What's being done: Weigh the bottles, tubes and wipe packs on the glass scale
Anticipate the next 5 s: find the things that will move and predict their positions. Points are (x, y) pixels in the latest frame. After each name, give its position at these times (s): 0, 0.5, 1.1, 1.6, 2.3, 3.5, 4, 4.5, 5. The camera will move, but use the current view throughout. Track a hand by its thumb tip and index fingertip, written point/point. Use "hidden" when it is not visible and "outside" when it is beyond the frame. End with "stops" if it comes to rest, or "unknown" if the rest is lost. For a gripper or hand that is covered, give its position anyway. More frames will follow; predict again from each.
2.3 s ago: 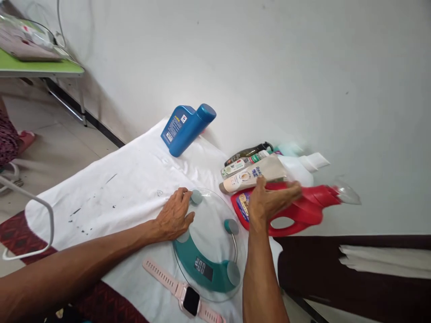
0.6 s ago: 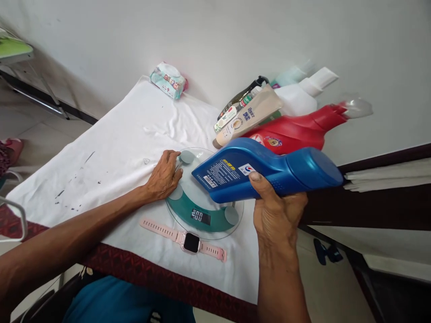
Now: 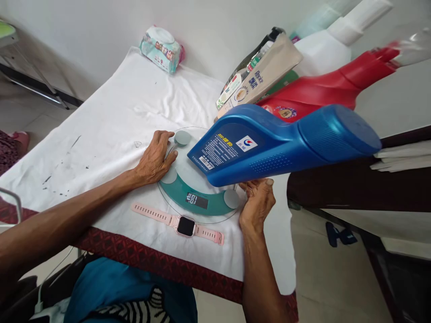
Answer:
blue plastic bottle: (263, 146) (263, 146) (257, 149) (308, 165) (308, 160) stops
pack of wet wipes: (162, 49) (162, 49) (162, 49) (162, 49) (162, 49) (166, 62) (219, 150) (214, 165) (214, 165)
right hand: (275, 180)/(250, 175) (273, 179)/(255, 172) (261, 148)/(292, 130) (309, 158)/(361, 155) unknown

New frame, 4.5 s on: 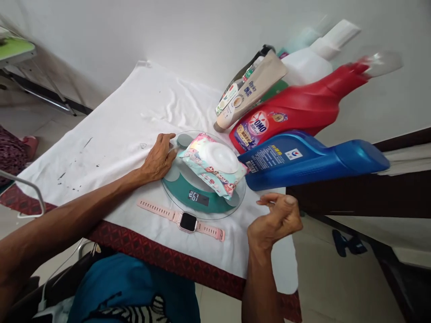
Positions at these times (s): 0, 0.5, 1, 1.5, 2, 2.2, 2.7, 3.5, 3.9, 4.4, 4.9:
blue plastic bottle: (303, 161) (303, 161) (303, 161) (303, 161) (303, 161) (303, 161) (303, 161) (295, 161) (321, 167) (257, 147) (256, 145)
pack of wet wipes: (213, 165) (213, 165) (213, 165) (213, 165) (216, 151) (216, 111) (196, 107) (202, 108) stops
right hand: (290, 191)/(265, 193) (289, 187)/(267, 194) (277, 185)/(264, 195) (221, 181)/(254, 161) (208, 156)/(233, 139) (205, 119)/(231, 101) (193, 109)/(211, 95) (296, 151)/(322, 154) (321, 156)/(347, 159) (243, 143)/(256, 138) (303, 164)/(275, 149)

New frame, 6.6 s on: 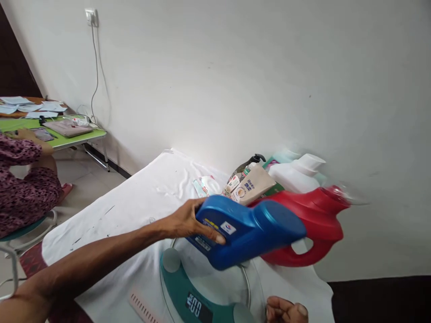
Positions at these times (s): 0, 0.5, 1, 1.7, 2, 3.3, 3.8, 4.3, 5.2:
blue plastic bottle: (239, 231) (191, 145) stops
beige Rejoice tube: (251, 186) (251, 186) (251, 186) (251, 186) (255, 183) (257, 227) (257, 227) (252, 233) (214, 148)
left hand: (227, 249)/(231, 214) (194, 149)/(187, 142) (191, 152)/(185, 142) (264, 206)/(248, 167) (273, 205)/(254, 179) (180, 199)/(179, 200) (183, 206)/(180, 206) (181, 208)/(180, 207) (183, 209)/(183, 211)

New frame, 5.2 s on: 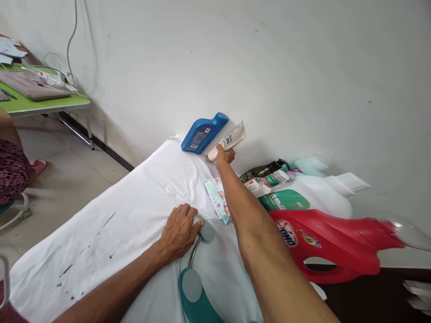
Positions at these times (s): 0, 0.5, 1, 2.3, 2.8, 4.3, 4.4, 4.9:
pack of wet wipes: (217, 197) (217, 197) (222, 198) (240, 285) (240, 285) (189, 165) (184, 154) (184, 153)

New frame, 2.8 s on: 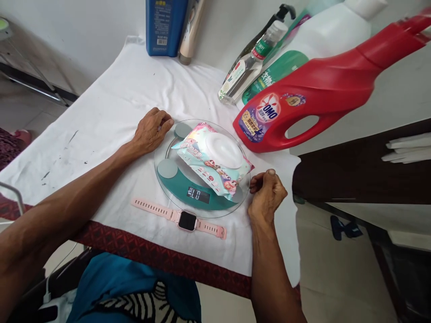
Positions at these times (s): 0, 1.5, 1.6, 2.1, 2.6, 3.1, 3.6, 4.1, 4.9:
pack of wet wipes: (215, 161) (148, 63) (142, 52) (144, 55) stops
red OMO detergent bottle: (313, 99) (313, 99) (313, 99) (313, 99) (313, 99) (303, 102) outside (283, 117) (291, 118)
right hand: (274, 168)/(255, 180) (137, 53)/(155, 51) (133, 51)/(150, 44) (158, 66)/(170, 54) (336, 102)/(345, 115) (311, 100)/(306, 125) (429, 72)/(381, 122) (320, 127)/(294, 170) (330, 180)/(279, 186)

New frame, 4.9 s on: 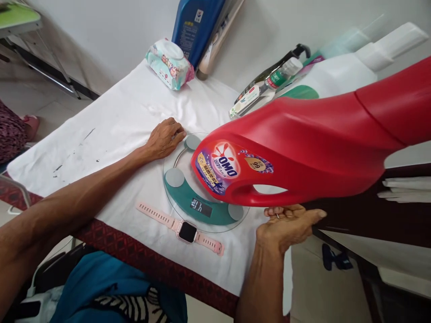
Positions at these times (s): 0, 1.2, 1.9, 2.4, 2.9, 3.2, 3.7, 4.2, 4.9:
red OMO detergent bottle: (303, 148) (303, 148) (307, 108) (229, 45) (218, 47) stops
clear bottle with green and white label: (263, 90) (263, 90) (263, 90) (263, 90) (263, 90) (263, 90) (259, 92) (263, 100) (249, 156)
right hand: (335, 213)/(283, 211) (383, 223)/(300, 206) (323, 100)/(332, 144) (255, 11)/(237, 51) (235, 39)/(238, 60) (257, 85)/(284, 81) (247, 85)/(271, 81) (254, 94)/(278, 92) (229, 157)/(254, 146)

